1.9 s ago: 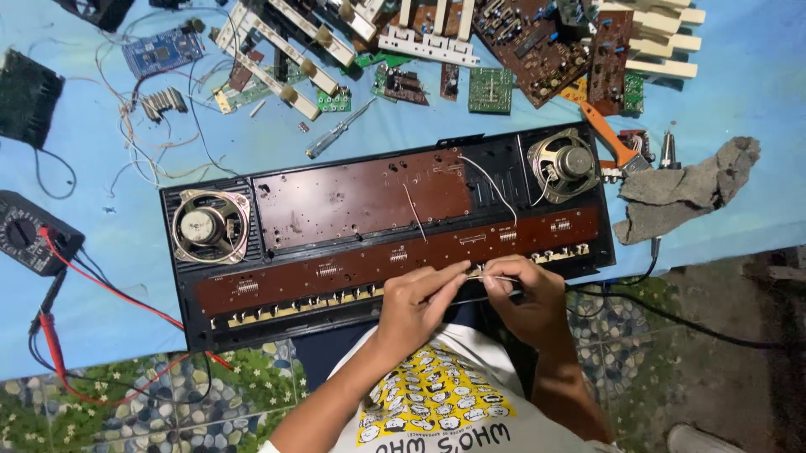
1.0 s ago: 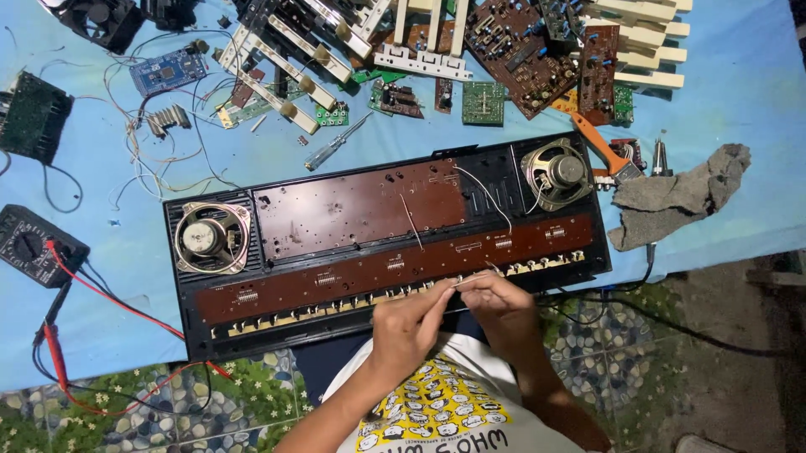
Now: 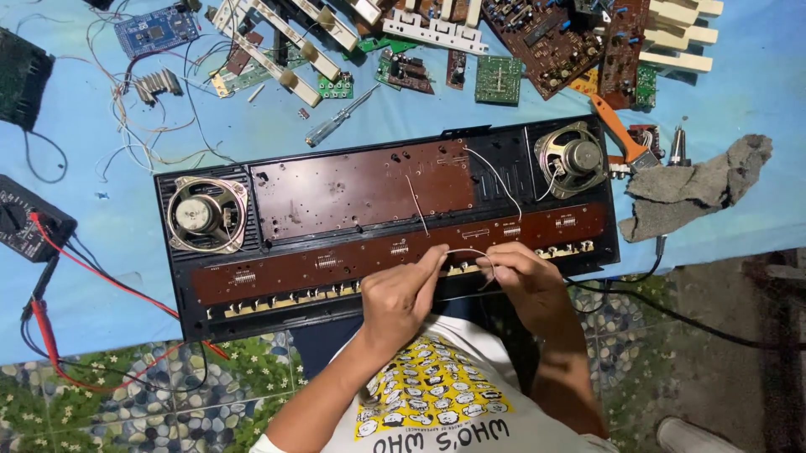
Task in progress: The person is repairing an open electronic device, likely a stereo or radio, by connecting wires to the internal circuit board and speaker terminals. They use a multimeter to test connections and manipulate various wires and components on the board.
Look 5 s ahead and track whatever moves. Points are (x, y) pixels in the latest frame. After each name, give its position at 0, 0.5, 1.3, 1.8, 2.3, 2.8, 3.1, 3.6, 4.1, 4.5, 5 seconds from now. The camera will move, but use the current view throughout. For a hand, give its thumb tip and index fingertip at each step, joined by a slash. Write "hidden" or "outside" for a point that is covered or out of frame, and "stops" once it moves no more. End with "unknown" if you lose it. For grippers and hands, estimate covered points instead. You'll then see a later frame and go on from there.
short white wire: (471, 250) (477, 217) (473, 214) (472, 215) (470, 212) (471, 210) (469, 208) (466, 207) (467, 204) (468, 207) (473, 222)
left hand: (437, 256)/(447, 251) (445, 232)/(454, 221) (443, 225)/(450, 214) (440, 227)/(449, 218) (437, 226)/(447, 215) (437, 226)/(446, 217) (436, 226)/(445, 217) (436, 225)/(442, 218) (434, 223)/(440, 218) (435, 222)/(440, 218) (443, 233)/(449, 228)
right hand: (496, 266)/(480, 262) (498, 230)/(495, 228) (499, 223)/(497, 221) (493, 223)/(493, 221) (490, 221)/(490, 219) (487, 221)/(488, 216) (489, 222)/(488, 214) (486, 223)/(488, 214) (485, 220)/(488, 213) (481, 219)/(492, 215) (472, 236)/(493, 198)

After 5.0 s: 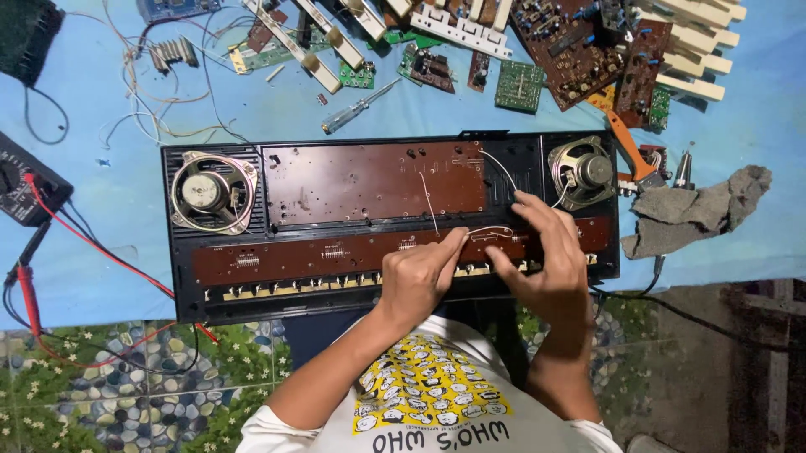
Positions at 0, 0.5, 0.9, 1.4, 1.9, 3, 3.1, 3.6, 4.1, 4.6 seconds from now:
short white wire: (490, 229) (480, 228) (491, 190) (476, 178) (472, 169) (468, 168) (468, 168) (467, 167) (477, 181) (478, 187)
left hand: (459, 237)/(466, 233) (460, 243)/(468, 237) (468, 255)/(478, 247) (498, 262)/(488, 233) (492, 260)/(488, 233) stops
right hand: (488, 243)/(513, 207) (490, 228)/(489, 226) (489, 189)/(491, 189) (475, 179)/(476, 179) (478, 171)/(476, 171) (469, 170)/(466, 167) (468, 169)/(465, 166) (463, 167)/(462, 164) (465, 171)/(467, 168) (460, 173)/(463, 172)

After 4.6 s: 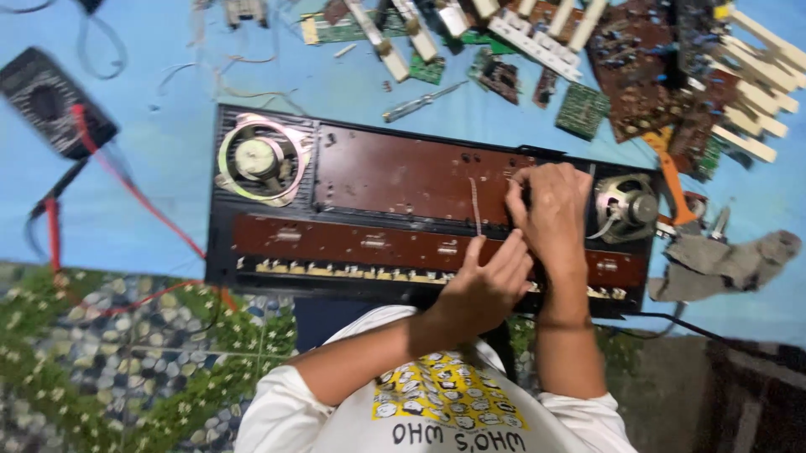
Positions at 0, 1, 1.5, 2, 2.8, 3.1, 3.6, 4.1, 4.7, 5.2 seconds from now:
short yellow wire: hidden hidden hidden hidden (480, 243) (480, 258) (467, 279) (410, 263) (478, 327) (476, 321)
left hand: (532, 276)/(529, 249) (262, 143)/(248, 101) (223, 68)/(216, 74) (181, 58)/(175, 61) (477, 252)/(489, 256) (477, 266)/(488, 269) (448, 274)/(462, 270) (397, 263)/(410, 256) (474, 335)/(468, 359) (468, 319)/(479, 322)
right hand: (514, 186)/(517, 185) (574, 236)/(580, 225) (564, 250)/(571, 239) (558, 257)/(563, 245) (486, 272)/(487, 270) (509, 265)/(506, 268) (512, 298)/(508, 305) (561, 327)/(577, 325) (470, 320)/(472, 308) (490, 321)/(490, 304)

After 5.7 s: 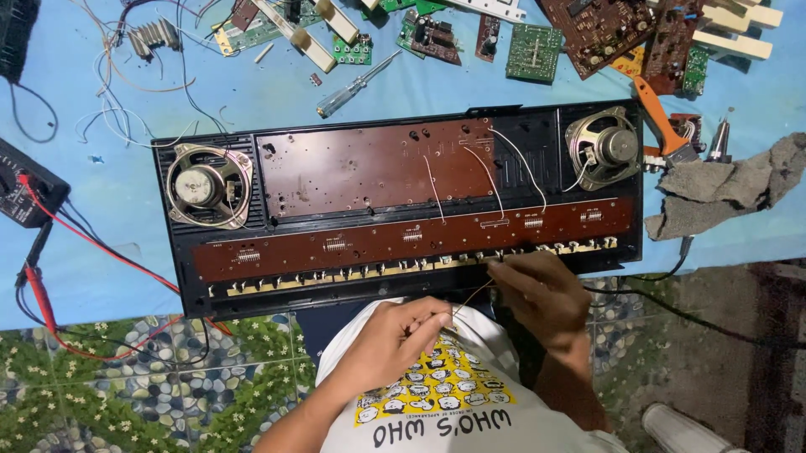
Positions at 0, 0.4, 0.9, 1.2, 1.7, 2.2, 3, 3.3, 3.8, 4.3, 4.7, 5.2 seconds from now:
short yellow wire: (470, 298) (483, 290) (473, 278) (478, 286) (448, 307) (504, 274) (596, 221) (593, 211) (594, 201) (583, 205) (581, 203) (583, 198)
left hand: (444, 322)/(454, 327) (436, 312)/(447, 319) (439, 319)/(446, 315) (435, 318)/(445, 316) (431, 316)/(436, 309) (421, 307)/(429, 298) (425, 305)/(432, 290) (416, 293)/(424, 269) (496, 282)/(519, 258) (505, 273)/(526, 240) (517, 258)/(531, 229) (518, 262)/(534, 231)
right hand: (494, 274)/(493, 272) (513, 269)/(515, 272) (461, 305)/(460, 294) (458, 317)/(457, 307) (461, 317)/(460, 306) (540, 262)/(547, 263) (600, 230)/(612, 221) (600, 219)/(610, 210) (594, 205)/(605, 199) (585, 212)/(595, 205) stops

